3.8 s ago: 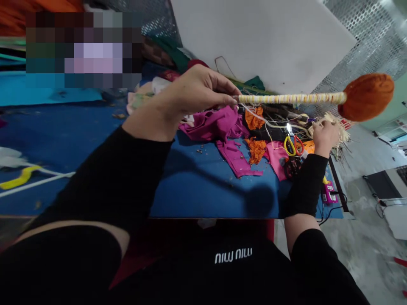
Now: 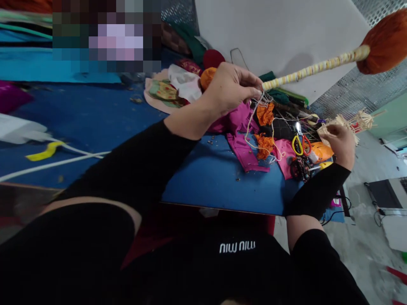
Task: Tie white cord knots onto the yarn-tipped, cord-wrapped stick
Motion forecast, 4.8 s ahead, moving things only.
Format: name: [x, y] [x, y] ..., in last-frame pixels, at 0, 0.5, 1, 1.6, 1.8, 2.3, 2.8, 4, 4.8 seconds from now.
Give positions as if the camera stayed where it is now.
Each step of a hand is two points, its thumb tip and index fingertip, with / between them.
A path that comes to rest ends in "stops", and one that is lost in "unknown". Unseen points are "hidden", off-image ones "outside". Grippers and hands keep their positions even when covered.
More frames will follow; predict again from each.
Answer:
cord-wrapped stick with orange yarn tip: [286, 80] [286, 92] [285, 106] [277, 125] [277, 126] [263, 101] [274, 95] [285, 103] [276, 126]
white cord: [259, 119] [270, 111] [272, 127] [273, 131] [273, 132] [293, 109] [288, 112] [270, 115] [279, 134]
left hand: [261, 93]/[263, 90] [263, 104]/[268, 100] [264, 108]/[269, 107] [270, 121]/[273, 119] [271, 124]/[274, 126] [245, 88]/[251, 87] [251, 91]/[247, 86] [264, 109]/[267, 107] [270, 124]/[274, 123]
right hand: [320, 129]/[324, 128] [269, 105]/[264, 116] [273, 111]/[270, 122] [279, 112]/[277, 120] [278, 115]/[275, 121] [341, 123]/[341, 130] [322, 126]/[316, 132] [271, 114]/[266, 120] [277, 112]/[276, 121]

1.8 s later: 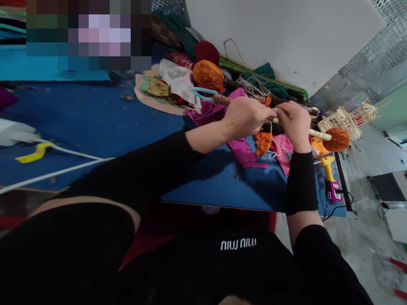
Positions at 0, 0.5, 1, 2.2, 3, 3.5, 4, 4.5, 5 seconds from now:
cord-wrapped stick with orange yarn tip: [275, 120] [260, 94] [270, 86] [283, 95] [274, 120] [263, 94] [273, 91] [284, 88] [283, 98]
white cord: [272, 126] [292, 101] [287, 105] [267, 108] [278, 128] [284, 100] [289, 108] [266, 102] [270, 108]
left hand: [269, 118]/[273, 120] [239, 80]/[246, 79] [245, 82]/[242, 77] [261, 102]/[264, 100] [268, 118]/[272, 117] [244, 88]/[251, 84] [249, 91]/[251, 85] [262, 98]/[263, 95] [261, 106]/[265, 103]
right hand: [276, 108]/[274, 114] [343, 114]/[344, 121] [323, 119]/[317, 125] [268, 107]/[263, 114] [275, 105]/[274, 115] [324, 114]/[328, 120] [321, 113]/[320, 115] [261, 100]/[264, 116] [271, 105]/[267, 116]

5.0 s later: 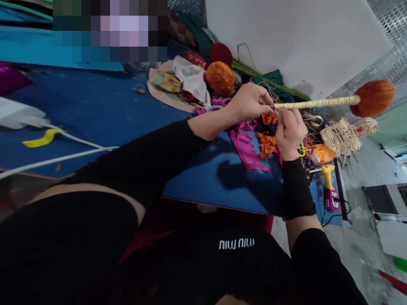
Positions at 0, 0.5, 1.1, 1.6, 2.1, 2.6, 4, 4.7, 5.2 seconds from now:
cord-wrapped stick with orange yarn tip: [291, 106] [293, 128] [278, 126] [265, 129] [267, 133] [268, 132] [268, 128] [263, 115] [273, 107]
white cord: [278, 114] [275, 126] [264, 122] [266, 123] [265, 127] [267, 123] [271, 120] [294, 115] [276, 128]
left hand: [269, 111]/[273, 109] [272, 126]/[273, 128] [258, 125]/[258, 127] [256, 126]/[259, 125] [260, 131]/[260, 130] [260, 129]/[261, 129] [259, 124]/[259, 123] [241, 110]/[245, 107] [247, 110]/[252, 108]
right hand: [279, 112]/[274, 121] [278, 114]/[275, 118] [264, 114]/[263, 119] [263, 113]/[264, 120] [265, 115]/[265, 124] [267, 111]/[268, 122] [278, 107]/[276, 117] [346, 126]/[341, 128] [322, 122]/[321, 123]

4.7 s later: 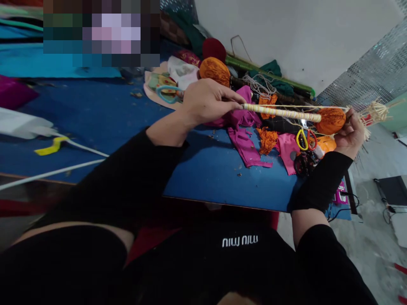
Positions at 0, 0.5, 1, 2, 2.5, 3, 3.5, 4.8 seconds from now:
cord-wrapped stick with orange yarn tip: [261, 109] [270, 99] [274, 92] [274, 105] [264, 118] [263, 121] [264, 120] [273, 95]
white cord: [296, 107] [278, 122] [257, 108] [254, 113] [258, 116] [261, 116] [265, 114] [263, 126]
left hand: [238, 105]/[242, 101] [243, 104]/[249, 102] [247, 104]/[253, 102] [246, 110]/[250, 109] [251, 117]/[255, 115] [254, 121]/[258, 115] [253, 119]/[258, 116] [244, 105]/[248, 102]
right hand: [353, 115]/[348, 116] [326, 112]/[325, 113] [255, 105]/[259, 122] [255, 113]/[253, 116] [258, 108]/[257, 112] [262, 111]/[260, 116] [272, 112]/[269, 106] [323, 115]/[324, 113]

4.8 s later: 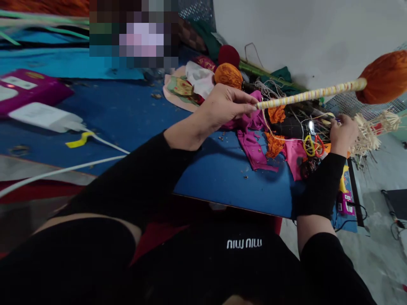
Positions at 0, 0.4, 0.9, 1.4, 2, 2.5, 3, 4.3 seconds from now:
cord-wrapped stick with orange yarn tip: [283, 101] [283, 93] [289, 109] [287, 110] [274, 119] [276, 123] [275, 125] [279, 105]
white cord: [270, 130] [265, 109] [271, 117] [266, 119] [274, 130] [273, 114] [274, 116] [280, 127]
left hand: [254, 109]/[258, 107] [257, 107]/[262, 103] [262, 117]/[267, 116] [262, 117]/[267, 116] [260, 121]/[265, 121] [260, 122]/[265, 120] [263, 123]/[267, 122] [248, 108]/[255, 103]
right hand: [331, 122]/[333, 120] [263, 112]/[265, 124] [281, 113]/[268, 123] [269, 120]/[265, 135] [282, 105]/[271, 117] [280, 105]/[269, 110] [278, 107]/[268, 112] [333, 117]/[331, 114]

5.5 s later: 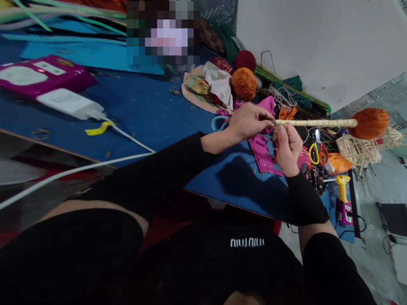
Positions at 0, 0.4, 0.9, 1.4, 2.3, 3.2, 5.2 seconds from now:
cord-wrapped stick with orange yarn tip: [294, 123] [280, 126] [282, 131] [281, 132] [287, 119] [297, 114] [278, 132]
white cord: [277, 128] [284, 132] [282, 119] [284, 123] [303, 128] [280, 123] [282, 134]
left hand: [269, 123]/[274, 121] [269, 125]/[273, 124] [268, 128]/[274, 124] [272, 128]/[274, 128] [261, 116]/[265, 113] [271, 122]/[273, 120] [273, 129]/[274, 129]
right hand: [281, 126]/[276, 142] [292, 117]/[284, 130] [292, 114]/[285, 126] [294, 113]/[288, 125] [328, 130]/[327, 137] [285, 120]/[276, 129] [285, 115]/[282, 126]

